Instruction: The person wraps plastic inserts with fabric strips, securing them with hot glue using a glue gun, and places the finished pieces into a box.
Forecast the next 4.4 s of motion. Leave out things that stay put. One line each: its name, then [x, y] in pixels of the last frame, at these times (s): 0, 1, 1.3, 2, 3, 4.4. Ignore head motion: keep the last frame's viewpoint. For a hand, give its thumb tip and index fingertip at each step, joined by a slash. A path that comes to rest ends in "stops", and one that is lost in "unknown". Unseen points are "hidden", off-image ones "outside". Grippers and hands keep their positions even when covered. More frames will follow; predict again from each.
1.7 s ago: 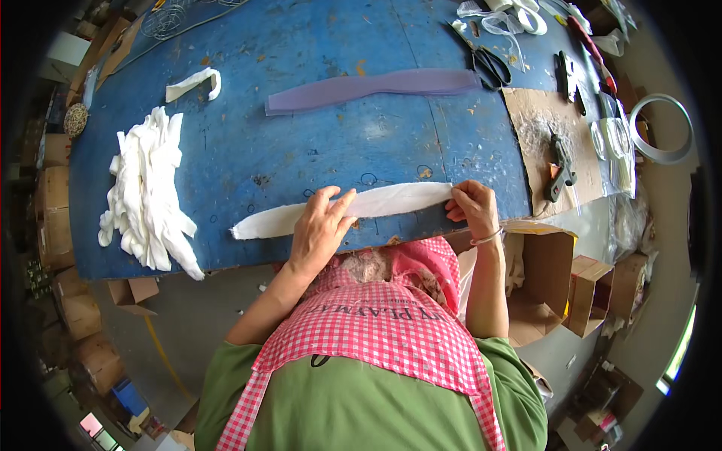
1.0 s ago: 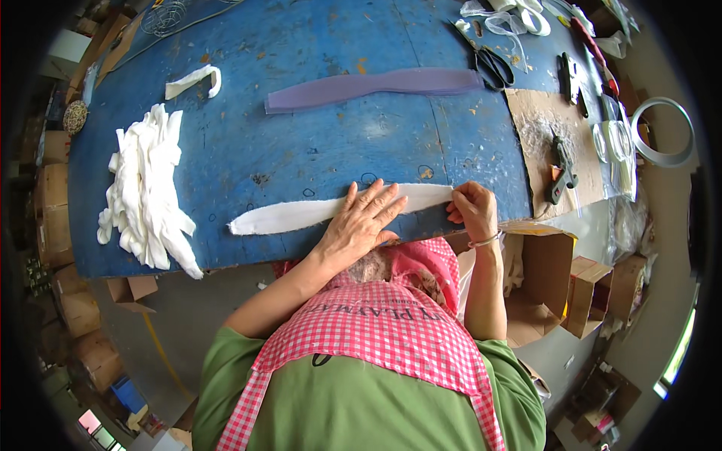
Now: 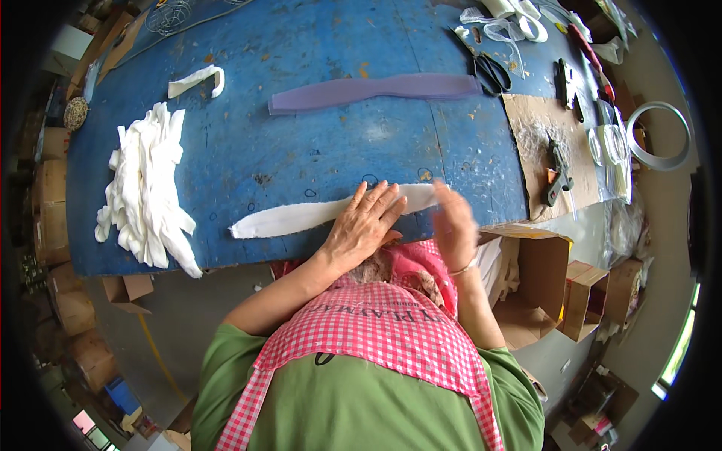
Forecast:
white fabric strip with plastic backing: [341, 210] [382, 192] [382, 191] [381, 190] [494, 227] [477, 281]
left hand: [396, 236]/[404, 199] [352, 233]/[352, 202] [349, 234]/[351, 203] [294, 197]/[278, 182] [392, 232]/[392, 220] [367, 213]/[369, 207]
right hand: [435, 209]/[435, 187] [434, 203]/[443, 178] [393, 212]/[395, 186] [509, 207]/[511, 198] [477, 244]/[472, 234] [492, 292]/[496, 287]

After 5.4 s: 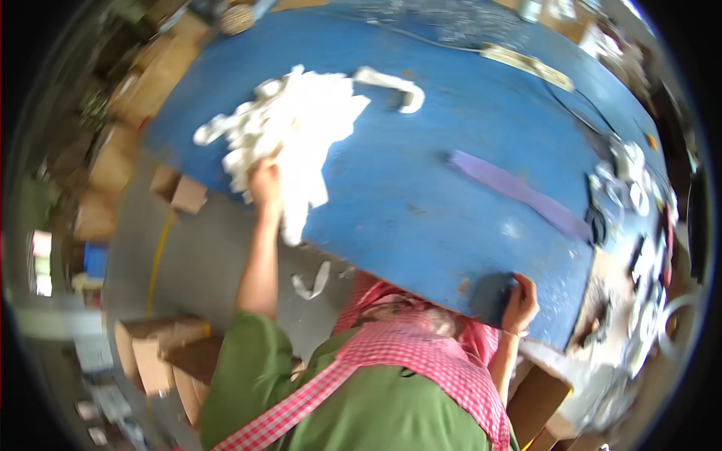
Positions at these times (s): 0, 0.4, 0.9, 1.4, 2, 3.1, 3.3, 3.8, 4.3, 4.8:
white fabric strip: [271, 152] [313, 174] [428, 213] [455, 237] [465, 267] [482, 278] [480, 272] [474, 267] stops
left hand: [275, 164]/[272, 163] [291, 155]/[304, 150] [435, 222]/[441, 223] [456, 233]/[467, 231] [419, 209]/[426, 206] [417, 244]/[423, 235] [406, 234]/[409, 226] [400, 230]/[399, 224] [390, 228]/[388, 222] [416, 197]/[415, 185]
right hand: [520, 284]/[519, 274] [499, 273]/[502, 266] [494, 268]/[503, 258] [476, 279]/[475, 275] [499, 309]/[499, 308] [532, 305]/[533, 305] [535, 301]/[536, 298] [540, 297]/[544, 292] [537, 298]/[542, 289] [545, 293]/[550, 286]

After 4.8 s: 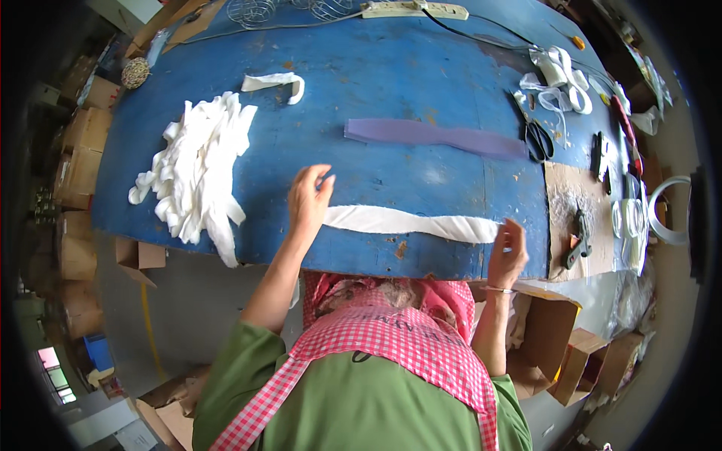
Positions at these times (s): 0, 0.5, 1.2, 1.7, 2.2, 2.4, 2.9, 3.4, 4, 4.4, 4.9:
translucent purple plastic insert: [440, 136] [443, 136] [443, 107] [445, 192] [409, 223] stops
left hand: [330, 177]/[325, 167] [353, 126]/[347, 122] [360, 109]/[371, 114] [367, 190]/[379, 197] [320, 212]/[325, 212] [308, 211]/[310, 211] [315, 211]/[319, 217] [319, 215]/[320, 217] [312, 218]/[313, 219] [310, 219]/[311, 220] [308, 214]/[307, 211]
right hand: [503, 230]/[507, 221] [478, 225]/[478, 220] [479, 226]/[480, 220] [479, 204]/[461, 181] [422, 223]/[416, 227] [417, 224]/[412, 227] [410, 223]/[405, 227] [406, 223]/[403, 228] [486, 220]/[482, 221] [483, 223]/[481, 225] [480, 223]/[480, 225]

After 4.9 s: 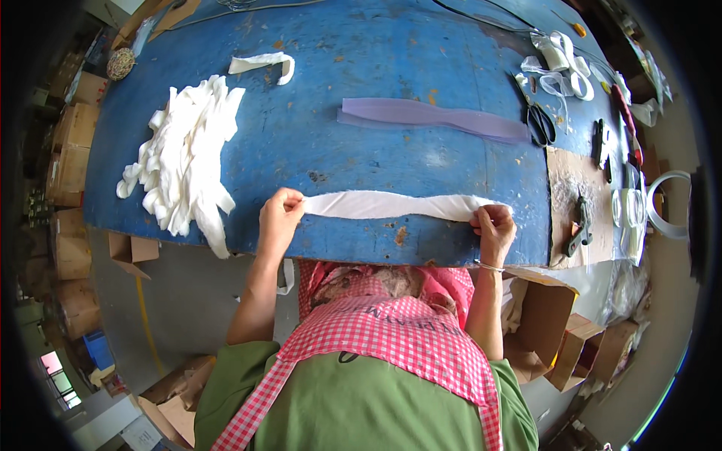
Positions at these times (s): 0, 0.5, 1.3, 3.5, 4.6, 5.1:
translucent purple plastic insert: [406, 206] [409, 206] [412, 206] [391, 204] stops
dark hot glue gun with orange trigger: [581, 225] [581, 225] [581, 225] [458, 241] [496, 246] [520, 247]
left hand: [302, 199]/[301, 196] [410, 211]/[412, 195] [406, 212]/[409, 198] [409, 217]/[405, 201] stops
right hand: [482, 208]/[482, 210] [490, 209]/[489, 211] [503, 217]/[509, 209] [445, 264]/[448, 258] [480, 264]/[482, 264] [502, 265]/[502, 268]

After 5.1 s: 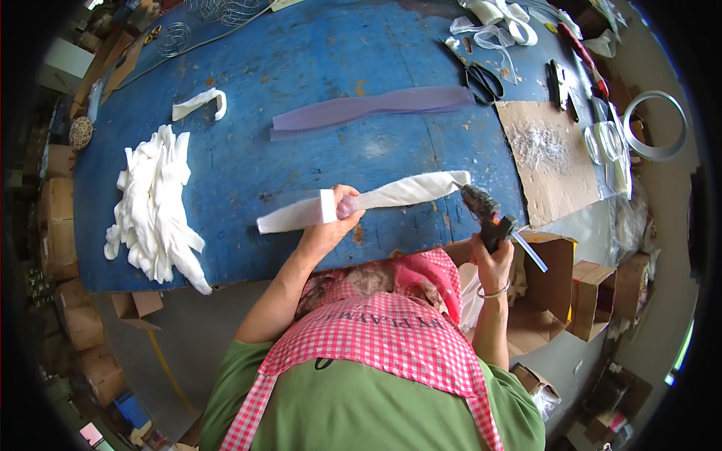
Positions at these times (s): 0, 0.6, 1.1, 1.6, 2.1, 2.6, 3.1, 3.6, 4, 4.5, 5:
translucent purple plastic insert: [343, 206] [341, 204] [344, 197] [365, 201] stops
dark hot glue gun with orange trigger: [487, 214] [550, 178] stops
left hand: [361, 213]/[356, 197] [361, 211]/[354, 194] [367, 212]/[361, 191] [367, 213]/[363, 191] [368, 212]/[362, 192] [366, 212]/[362, 192] [367, 212]/[361, 193] [368, 212]/[361, 193] [366, 211]/[362, 194] [268, 223]/[260, 213] [347, 218]/[339, 193]
right hand: [475, 236]/[478, 240] [551, 183]/[538, 189] [472, 198]/[480, 177] [440, 187]/[433, 182] [444, 192]/[442, 196] [456, 186]/[455, 192] [463, 182]/[461, 190] [465, 181]/[464, 189] stops

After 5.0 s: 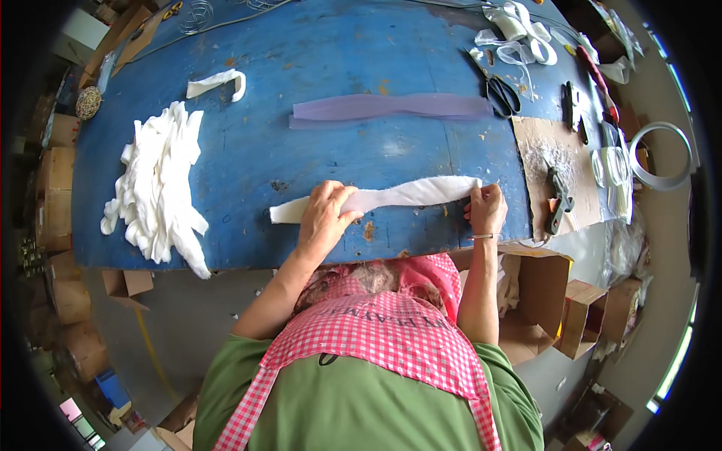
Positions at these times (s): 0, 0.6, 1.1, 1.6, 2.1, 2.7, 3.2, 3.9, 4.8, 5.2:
white fabric strip: [378, 197] [381, 197] [380, 197] [398, 151] [369, 198] [380, 207] stops
translucent purple plastic insert: [378, 198] [381, 198] [380, 197] [398, 151] [369, 198] [380, 207] [384, 206] [377, 211] [362, 209] [356, 207]
dark hot glue gun with orange trigger: [560, 200] [560, 200] [560, 200] [560, 200] [560, 200] [560, 200] [560, 200] [560, 200] [569, 195] [453, 239]
left hand: [358, 215]/[353, 189] [358, 215]/[355, 190] [360, 216]/[357, 188] [392, 148]/[397, 146] [311, 188]/[318, 180] [378, 218]/[378, 196] [380, 220]/[382, 192] stops
right hand: [477, 187]/[478, 196] [378, 229]/[379, 203] [512, 201]/[519, 186] [390, 229]/[398, 194] [457, 207]/[457, 207] [472, 201]/[477, 195] [484, 198]/[449, 195] [439, 212]/[441, 206] [551, 211]/[557, 210] [442, 262]/[443, 251]

